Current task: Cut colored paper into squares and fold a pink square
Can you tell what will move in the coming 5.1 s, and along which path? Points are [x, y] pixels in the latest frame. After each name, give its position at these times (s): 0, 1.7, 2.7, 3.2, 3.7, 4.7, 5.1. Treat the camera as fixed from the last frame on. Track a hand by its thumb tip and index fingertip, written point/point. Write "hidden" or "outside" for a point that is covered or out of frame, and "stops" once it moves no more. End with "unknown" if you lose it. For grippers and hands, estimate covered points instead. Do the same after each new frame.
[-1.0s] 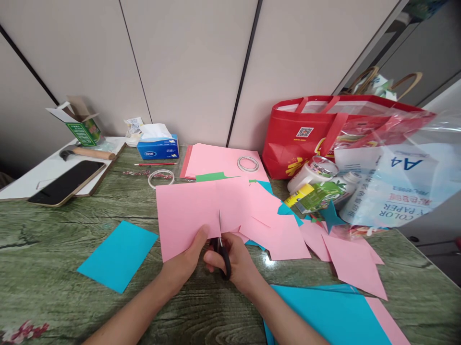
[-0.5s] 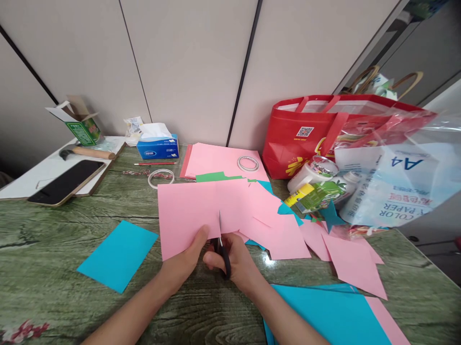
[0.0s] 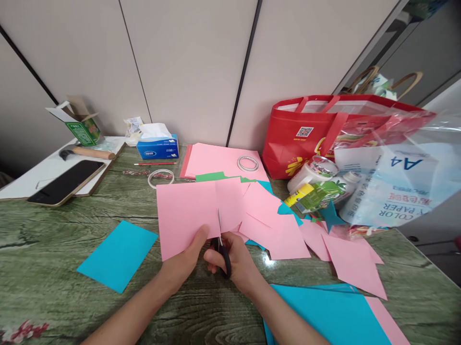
black-handled scissors: [221, 244] [226, 235] [262, 226] [240, 228] [254, 228] [254, 228] [208, 257]
pink paper sheet: [196, 215] [189, 212] [241, 201] stops
red paper sheet: hidden hidden [186, 220] [209, 210] [216, 203] [189, 202] [180, 200]
left hand: [202, 227]/[202, 231] [203, 226]/[197, 224] [197, 232]/[196, 223] [192, 230]/[204, 228] [206, 236]/[218, 207] [202, 213]/[194, 199] [188, 206]/[185, 199]
right hand: [203, 253]/[208, 249] [210, 237]/[213, 240] [255, 213]/[250, 214] [242, 216]/[227, 217] [234, 222]/[242, 218] [232, 223]/[240, 219] [191, 286]/[190, 261]

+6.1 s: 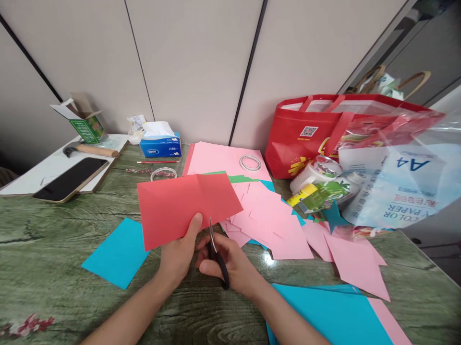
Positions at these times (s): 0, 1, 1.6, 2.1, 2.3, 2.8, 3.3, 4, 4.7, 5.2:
left hand: [197, 216]/[192, 215] [199, 218]/[196, 222] [198, 219]/[194, 221] [200, 219]/[192, 216] [200, 218]/[194, 216] [199, 218]/[193, 216] [197, 218]/[192, 219] [201, 222]/[193, 218] [201, 221]/[196, 223] [201, 221]/[197, 224]
right hand: [200, 270]/[200, 253] [201, 288]/[201, 253] [199, 289]/[200, 253] [200, 278]/[200, 254] [200, 274]/[201, 254] [199, 269]/[201, 255] [198, 271]/[202, 258] [201, 266]/[201, 249] [200, 262]/[203, 251] [201, 262]/[203, 253]

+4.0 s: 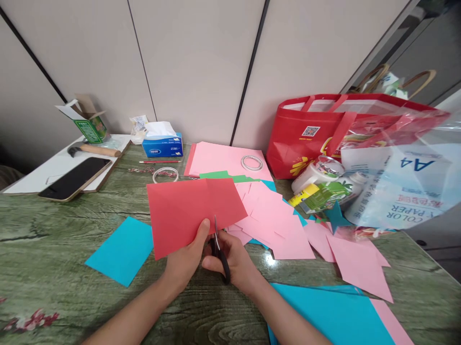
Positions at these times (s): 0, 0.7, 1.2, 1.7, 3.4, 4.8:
black-handled scissors: [218, 247] [218, 244] [217, 244] [220, 245] [224, 258] [257, 228]
red paper sheet: [190, 213] [190, 212] [189, 213] [195, 215] hidden [215, 216]
left hand: [203, 220]/[194, 217] [202, 220]/[198, 222] [202, 220]/[198, 222] [207, 226]/[203, 226] unknown
right hand: [202, 264]/[202, 247] [202, 260]/[204, 250] [202, 260]/[205, 252] [202, 265]/[209, 249] [209, 272]/[205, 259] [248, 213]/[249, 203]

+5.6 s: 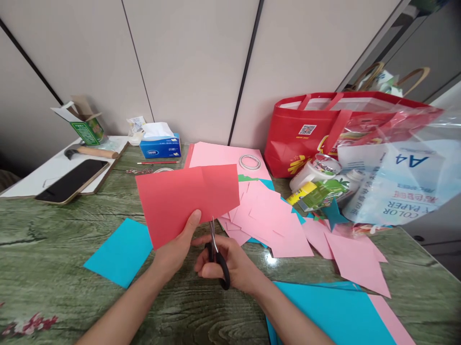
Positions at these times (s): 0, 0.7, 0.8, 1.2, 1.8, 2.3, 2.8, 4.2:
red paper sheet: [184, 199] [189, 205] [189, 205] [189, 206] [189, 205] [189, 206] [190, 207] [193, 211]
left hand: [195, 215]/[189, 209] [201, 218]/[195, 214] [200, 217]/[195, 213] [202, 217]/[195, 214] [199, 216]/[194, 214] [198, 216]/[193, 214] [200, 216]/[195, 212] [202, 221]/[200, 216]
right hand: [203, 278]/[193, 249] [207, 272]/[196, 244] [206, 272]/[197, 243] [204, 273]/[197, 243] [204, 276]/[198, 247] [202, 276]/[198, 248] [203, 273]/[199, 247] [203, 263]/[208, 249]

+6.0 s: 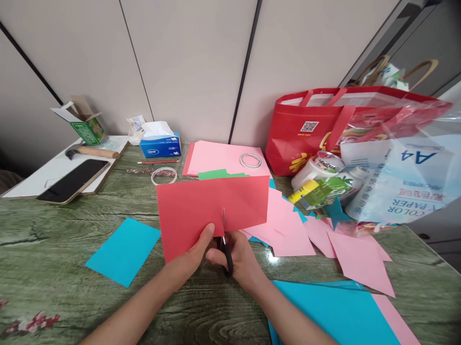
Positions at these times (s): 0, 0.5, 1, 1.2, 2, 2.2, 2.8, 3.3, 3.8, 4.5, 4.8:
black-handled scissors: [225, 241] [224, 241] [226, 241] [227, 241] [224, 236] [230, 233] [226, 238] [232, 235] [233, 234] [240, 225] [269, 222]
red paper sheet: [200, 214] [199, 214] [201, 215] [202, 216] [188, 208] [185, 206] [199, 202] [206, 209] [206, 209] [205, 206] [263, 193]
small red paper piece: hidden hidden hidden hidden [235, 193] [231, 198] [235, 208] [235, 208] [235, 208] [235, 208] [216, 207]
left hand: [210, 224]/[208, 221] [208, 229]/[209, 234] [214, 228]/[216, 254] [217, 229]/[219, 261] [208, 217]/[207, 208] [208, 214]/[216, 208] [216, 219]/[206, 235] [220, 225]/[213, 226] [218, 224]/[214, 245] [217, 221]/[214, 238] [216, 235]/[216, 208]
right hand: [205, 256]/[211, 246] [206, 251]/[208, 241] [205, 251]/[209, 248] [206, 250]/[209, 248] [208, 247]/[211, 236] [213, 236]/[214, 229] [212, 250]/[209, 234] [217, 242]/[216, 229] [220, 237]/[217, 234] [223, 228]/[228, 219] [266, 211]/[265, 210]

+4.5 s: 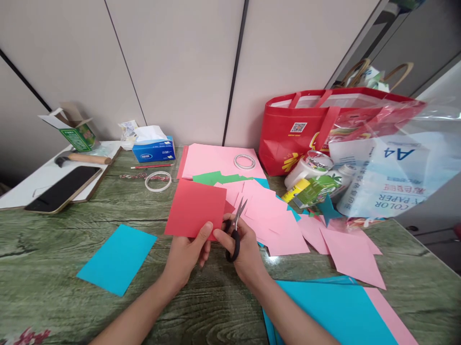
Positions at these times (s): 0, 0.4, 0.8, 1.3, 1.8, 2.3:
black-handled scissors: [234, 227] [263, 223] [246, 226] [239, 226] [246, 225] [255, 224]
red paper sheet: [196, 210] [254, 195] [248, 203] stops
small red paper piece: [229, 207] [210, 210] [209, 209] [209, 206] [214, 204] [219, 207]
left hand: [212, 224]/[209, 242] [212, 238]/[211, 211] [204, 236]/[212, 226] [211, 237]/[214, 237] [196, 235]/[209, 222] [190, 230]/[201, 215]
right hand: [217, 231]/[223, 222] [259, 212]/[259, 211] [233, 219]/[241, 214] [226, 222]/[233, 214] [242, 215]/[238, 210] [239, 219]/[248, 213]

